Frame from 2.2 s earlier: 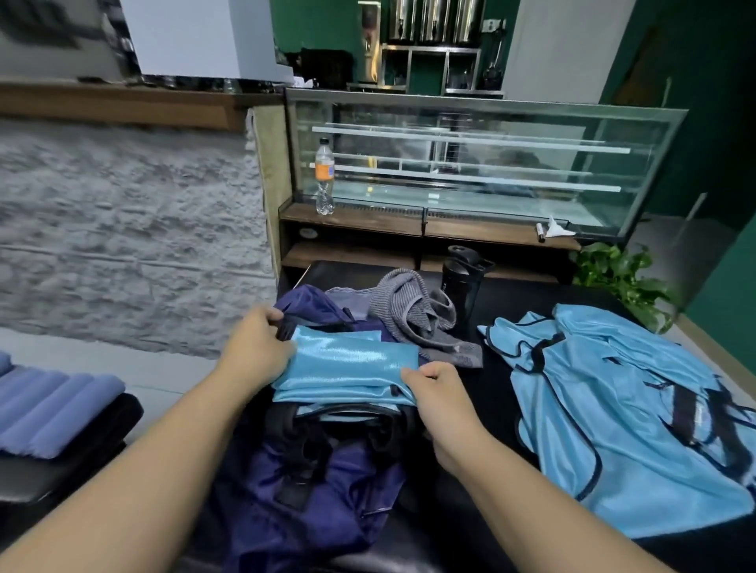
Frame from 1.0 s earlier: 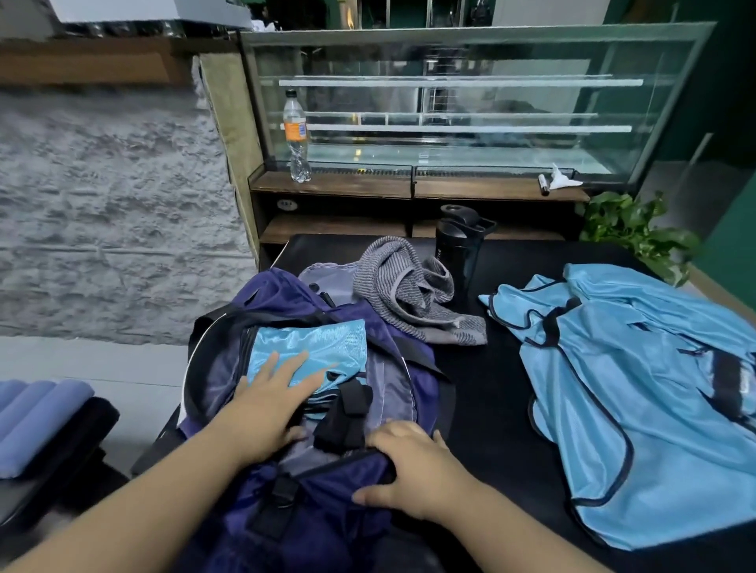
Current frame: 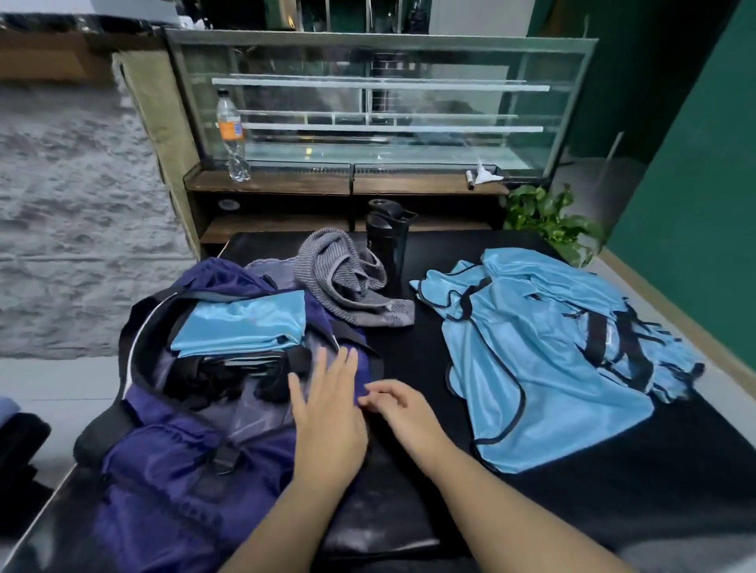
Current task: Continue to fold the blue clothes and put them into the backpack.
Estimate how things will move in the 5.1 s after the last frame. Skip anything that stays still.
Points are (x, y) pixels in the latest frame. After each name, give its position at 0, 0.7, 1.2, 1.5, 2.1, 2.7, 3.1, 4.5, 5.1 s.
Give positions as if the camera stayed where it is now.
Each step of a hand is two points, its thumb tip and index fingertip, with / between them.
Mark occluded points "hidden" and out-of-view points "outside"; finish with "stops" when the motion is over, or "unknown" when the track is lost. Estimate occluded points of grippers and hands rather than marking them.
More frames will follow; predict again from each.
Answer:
light blue sports vest: (532, 372) (532, 372) (553, 410) (560, 447) outside (545, 463) (565, 471) outside outside
left hand: (344, 407)/(349, 351) (409, 460)/(405, 421) (480, 462)/(497, 480) (459, 442)/(465, 442) (407, 540)/(414, 556) outside/(442, 567) outside/(437, 571) unknown
right hand: (366, 401)/(360, 395) (527, 456)/(512, 428) (535, 468)/(544, 498) (527, 474)/(537, 502) outside (588, 489)/(640, 428) (467, 522)/(473, 503) outside unknown

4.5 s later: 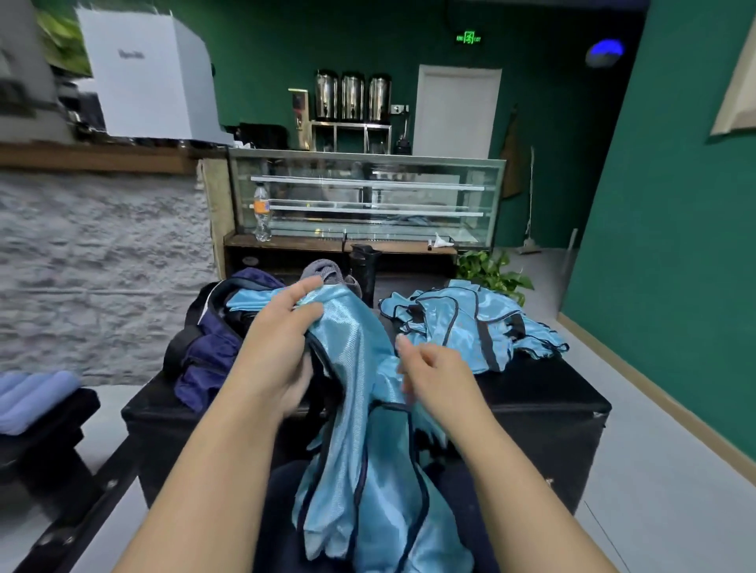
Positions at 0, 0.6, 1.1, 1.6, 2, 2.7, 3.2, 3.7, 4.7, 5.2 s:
light blue sports vest: (366, 431) (381, 429) (400, 413) (381, 424) (377, 427) (373, 441) (378, 451) (368, 501) (393, 465) (426, 467)
left hand: (323, 307)/(330, 279) (362, 326)/(370, 340) (390, 359)/(393, 374) (356, 294)/(388, 298) (353, 305)/(385, 306) (337, 295)/(335, 316) (375, 294)/(337, 333) (359, 288)/(327, 320) (320, 311)/(290, 310) (450, 419)/(438, 412)
right hand: (393, 336)/(402, 375) (404, 256)/(422, 290) (419, 234)/(426, 247) (412, 271)/(403, 299) (405, 324)/(391, 305) (399, 322)/(410, 330) (374, 367)/(386, 334) (366, 442)/(358, 422) (473, 361)/(470, 357) (450, 301)/(459, 303)

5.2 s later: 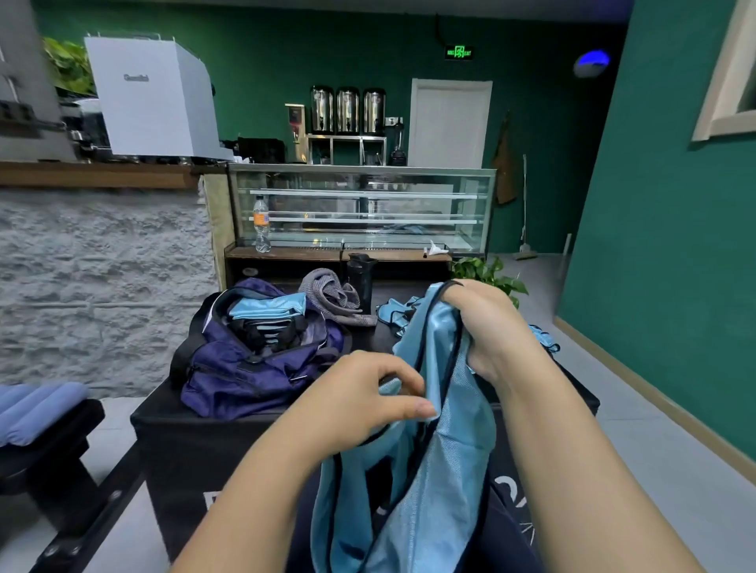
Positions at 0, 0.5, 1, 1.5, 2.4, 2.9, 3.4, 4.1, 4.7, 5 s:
light blue sports vest: (419, 455) (422, 438) (370, 409) (372, 419) (365, 432) (373, 425) (398, 423) (380, 435) (397, 432) (403, 378)
left hand: (437, 406)/(426, 400) (442, 416)/(432, 412) (368, 314)/(382, 308) (360, 315)/(342, 283) (322, 274)/(359, 287) (357, 311)/(365, 307) (385, 368)/(399, 339) (397, 324)/(375, 334) (389, 336)/(374, 344) (396, 267)/(381, 270)
right hand: (437, 302)/(443, 303) (414, 273)/(414, 260) (421, 295)/(415, 328) (411, 319)/(409, 296) (361, 335)/(357, 348) (392, 315)/(386, 327) (441, 295)/(413, 282) (385, 328)/(372, 323) (428, 320)/(417, 320) (449, 243)/(440, 248)

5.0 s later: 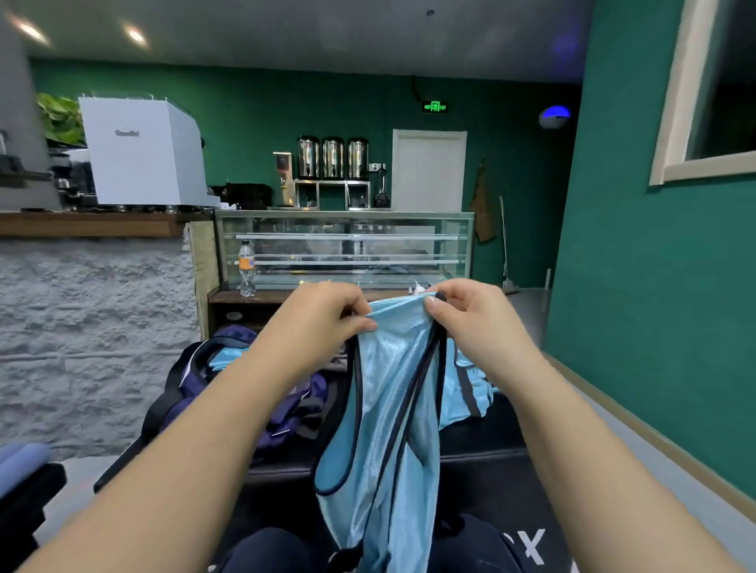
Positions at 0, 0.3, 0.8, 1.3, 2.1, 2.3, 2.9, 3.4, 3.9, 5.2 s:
light blue sports vest: (385, 437) (366, 397) (376, 363) (384, 361) (385, 375) (397, 364) (389, 388) (383, 388) (378, 377) (362, 433)
left hand: (375, 321)/(361, 325) (380, 263)/(366, 264) (363, 198)/(347, 210) (394, 237)/(387, 247) (354, 343)/(331, 330) (376, 293)/(347, 303) (349, 308)/(352, 292) (331, 351)/(325, 345) (339, 349)/(348, 340) (328, 392)/(337, 376)
right hand: (426, 297)/(417, 302) (426, 250)/(410, 254) (378, 188)/(400, 202) (382, 188)/(381, 204) (453, 209)/(450, 222) (489, 164)/(478, 171) (459, 189)/(455, 199) (424, 260)/(421, 267) (400, 281)/(400, 287) (383, 426)/(384, 425)

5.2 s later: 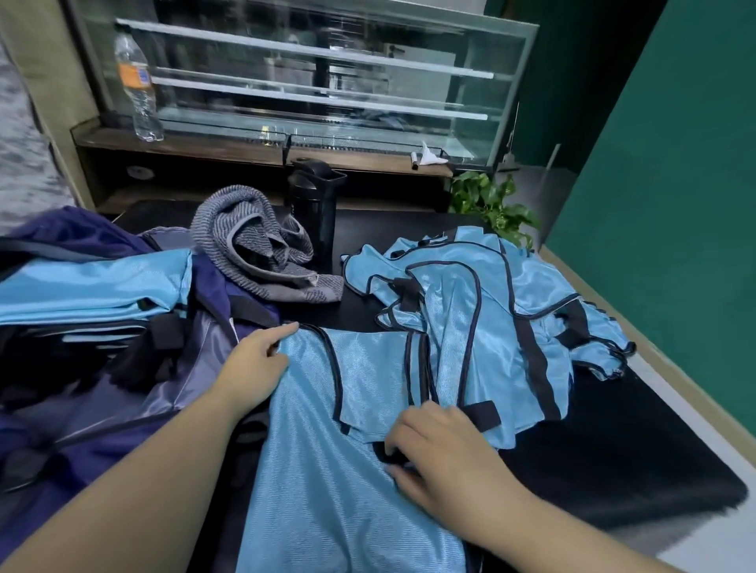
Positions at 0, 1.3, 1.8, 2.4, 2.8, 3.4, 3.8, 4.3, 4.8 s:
light blue sports vest: (343, 455) (356, 461) (357, 455) (364, 460) (375, 438) (393, 464) (398, 509) (398, 511) (398, 501)
left hand: (279, 353)/(297, 319) (281, 354)/(298, 321) (287, 350)/(300, 322) (319, 339)/(304, 345) (314, 304)/(310, 297) (322, 380)/(334, 345) (325, 498)/(378, 446) (372, 502)/(410, 460) (406, 434)/(411, 425)
right hand: (390, 470)/(390, 459) (429, 342)/(426, 326) (391, 354)/(410, 324) (422, 365)/(435, 361) (433, 320)/(443, 314) (474, 357)/(457, 338) (490, 461)/(471, 408) (486, 476)/(467, 465) (477, 376)/(478, 379)

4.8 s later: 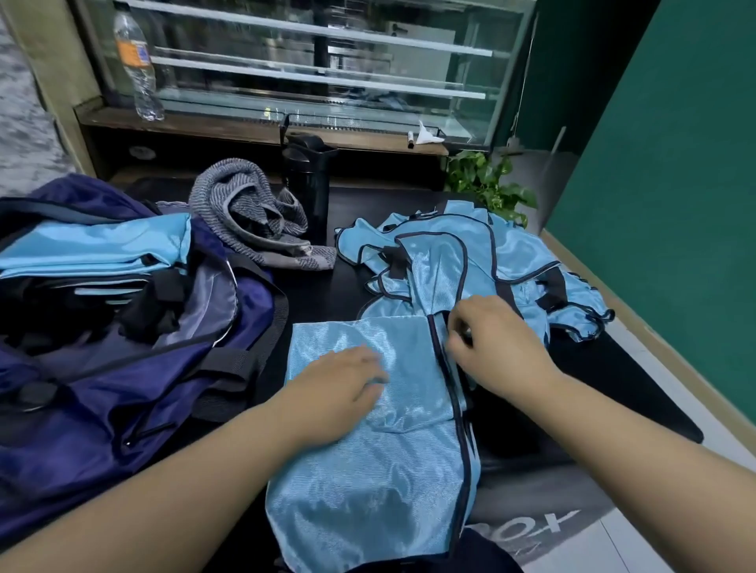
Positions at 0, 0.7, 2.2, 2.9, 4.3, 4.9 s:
light blue sports vest: (378, 437) (382, 437) (357, 400) (352, 440) (335, 433) (347, 414)
left hand: (386, 379)/(392, 374) (443, 385)/(449, 345) (278, 306)/(284, 307) (271, 532)/(297, 476) (269, 516)/(301, 447) (280, 411)/(291, 425)
right hand: (453, 329)/(453, 332) (479, 335)/(469, 323) (452, 331)/(456, 313) outside/(389, 490) (437, 480)/(378, 458) (415, 405)/(401, 435)

